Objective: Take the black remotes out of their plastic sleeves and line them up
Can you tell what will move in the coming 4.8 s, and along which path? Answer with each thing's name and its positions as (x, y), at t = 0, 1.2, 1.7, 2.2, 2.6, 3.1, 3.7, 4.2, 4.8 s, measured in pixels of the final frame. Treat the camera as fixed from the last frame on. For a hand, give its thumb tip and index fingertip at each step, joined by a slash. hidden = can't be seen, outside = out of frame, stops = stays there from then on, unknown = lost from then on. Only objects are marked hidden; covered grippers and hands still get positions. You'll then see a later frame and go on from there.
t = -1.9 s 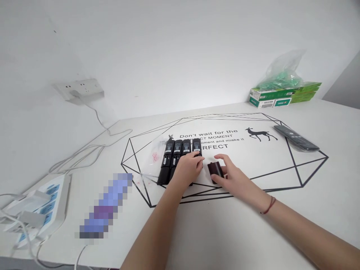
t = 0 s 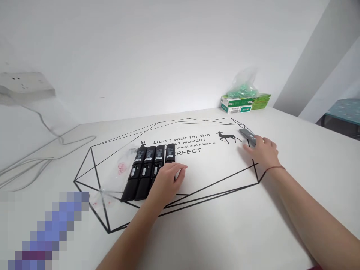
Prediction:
black remote control: (250, 138) (201, 153) (194, 157) (186, 154) (188, 157) (188, 178) (194, 174) (192, 164) (190, 166)
clear plastic sleeve: (250, 138) (201, 156) (193, 158) (186, 156) (187, 158) (116, 138) (116, 168) (115, 173) (115, 173)
left hand: (184, 170)/(188, 170) (199, 161)/(198, 153) (195, 160)/(198, 157) (187, 154)/(191, 151) (182, 151)/(184, 145) (123, 140)/(121, 134) (121, 158)/(114, 151) (162, 149)/(168, 150) (187, 162)/(199, 160)
right hand: (245, 145)/(253, 138) (210, 161)/(203, 166) (205, 172)/(205, 151) (205, 171)/(199, 175) (200, 178)/(196, 179) (198, 194)/(197, 195) (200, 182)/(195, 185) (203, 161)/(199, 179) (189, 175)/(190, 180)

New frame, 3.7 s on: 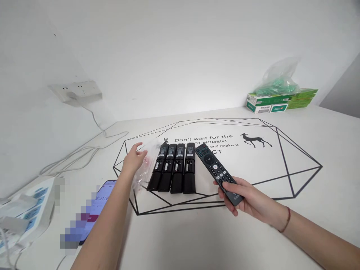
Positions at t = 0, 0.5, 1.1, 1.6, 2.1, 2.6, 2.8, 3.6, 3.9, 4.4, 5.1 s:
black remote control: (219, 174) (217, 163) (213, 165) (214, 166) (213, 166) (212, 164) (211, 164) (208, 160) (208, 160) (206, 161) (210, 167)
black battery cover: hidden hidden (216, 185) (218, 186) (218, 186) (218, 184) (218, 183) (217, 180) (217, 181) (218, 180) (225, 191)
left hand: (148, 151)/(143, 145) (185, 146)/(190, 147) (208, 161)/(221, 161) (209, 161)/(220, 161) (209, 161)/(220, 161) (207, 160)/(219, 160) (208, 161)/(218, 159) (205, 158)/(214, 155) (208, 160)/(214, 156) (205, 159)/(211, 158) (206, 159)/(216, 165)
right hand: (222, 183)/(216, 185) (226, 162)/(220, 180) (211, 174)/(211, 179) (211, 175)/(211, 184) (210, 175)/(210, 182) (212, 173)/(214, 183) (214, 171)/(210, 181) (212, 171)/(208, 175) (214, 171)/(208, 175) (214, 177)/(207, 164) (213, 199)/(210, 188)

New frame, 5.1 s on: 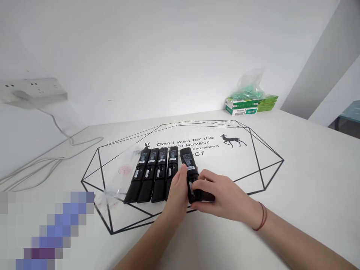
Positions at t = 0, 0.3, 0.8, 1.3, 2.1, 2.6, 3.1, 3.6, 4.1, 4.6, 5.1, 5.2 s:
black remote control: (191, 172) (196, 171) (192, 165) (189, 166) (180, 162) (181, 163) (182, 163) (182, 163) (182, 162) (182, 162) (178, 161) (178, 161)
black battery cover: (206, 194) (207, 187) (200, 178) (196, 178) (192, 185) (191, 194) (181, 195) (181, 192) (181, 191) (181, 192) (178, 199) (178, 199)
left hand: (187, 164)/(197, 168) (195, 171)/(201, 170) (205, 183)/(194, 172) (172, 167)/(173, 159) (184, 173)/(189, 166) (179, 171)/(186, 165) (175, 170)/(182, 164) (177, 173)/(184, 167) (178, 174)/(185, 170) (179, 173)/(184, 170) (187, 166)/(194, 160) (189, 168)/(199, 170)
right hand: (194, 204)/(192, 193) (197, 190)/(196, 187) (195, 182)/(194, 181) (191, 181)/(191, 170) (193, 180)/(192, 175) (198, 202)/(192, 195) (191, 200)/(187, 197) (189, 196)/(186, 193) (190, 197)/(186, 191) (188, 198)/(184, 179) (187, 182)/(182, 174) (188, 183)/(181, 177)

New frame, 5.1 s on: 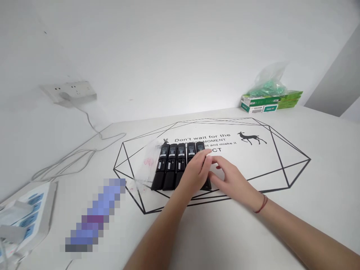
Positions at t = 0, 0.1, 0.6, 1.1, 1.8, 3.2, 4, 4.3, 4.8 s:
black remote control: (201, 149) (201, 149) (201, 149) (201, 149) (201, 149) (210, 160) (210, 159) (215, 152) (215, 155)
black battery cover: (207, 184) (207, 184) (207, 184) (207, 184) (207, 184) (234, 167) (221, 165) (228, 160) (227, 165)
left hand: (210, 158)/(215, 153) (213, 159)/(221, 162) (215, 161)/(215, 177) (215, 162)/(211, 177) (194, 153)/(195, 160) (202, 163)/(205, 162) (200, 158)/(204, 158) (209, 160)/(207, 157) (215, 158)/(215, 158)
right hand: (210, 172)/(204, 165) (212, 173)/(205, 167) (215, 177)/(216, 178) (213, 177)/(217, 178) (206, 193)/(203, 167) (233, 174)/(226, 167) (211, 170)/(216, 167) (222, 160)/(223, 166) (215, 170)/(216, 167)

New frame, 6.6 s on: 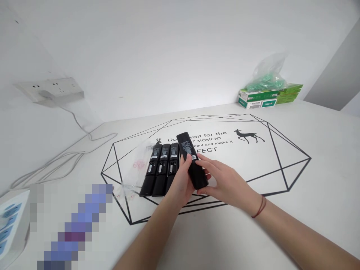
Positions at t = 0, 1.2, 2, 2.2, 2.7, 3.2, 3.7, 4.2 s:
black remote control: (192, 160) (206, 163) (214, 168) (214, 168) (213, 169) (202, 180) (196, 186) (193, 186)
clear plastic sleeve: (135, 167) (135, 167) (135, 164) (135, 163) (132, 161) (150, 150) (157, 153) (156, 151)
left hand: (192, 153)/(196, 155) (201, 160)/(204, 156) (136, 168)/(132, 165) (133, 166)/(131, 163) (132, 151)/(130, 154) (152, 143)/(149, 142) (159, 144)/(152, 140) (158, 144)/(148, 140)
right hand: (201, 189)/(194, 164) (207, 178)/(200, 161) (207, 169)/(208, 171) (207, 170)/(208, 172) (207, 170)/(208, 172) (198, 184)/(201, 186) (196, 193)/(200, 196) (196, 198)/(200, 200)

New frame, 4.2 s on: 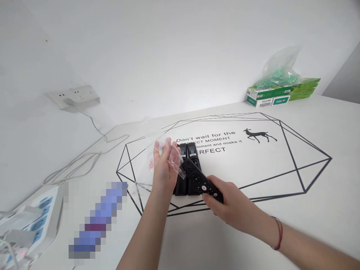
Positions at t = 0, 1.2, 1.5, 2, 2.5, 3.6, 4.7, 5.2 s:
black remote control: (203, 184) (210, 189) (212, 187) (213, 181) (220, 169) (233, 161) (217, 172) (214, 183)
clear plastic sleeve: (167, 150) (178, 140) (183, 140) (184, 145) (173, 147) (192, 153) (178, 149) (177, 144)
left hand: (168, 143)/(159, 140) (185, 145)/(187, 143) (189, 148)/(192, 144) (194, 149)/(206, 157) (176, 144)/(181, 144) (200, 153)/(207, 158) (177, 146)/(182, 148) (189, 149)/(192, 152)
right hand: (207, 196)/(210, 198) (207, 192)/(210, 198) (205, 186)/(208, 192) (209, 182)/(213, 187) (212, 176)/(217, 177) (215, 164)/(221, 162) (212, 174)/(217, 179) (211, 185)/(214, 189)

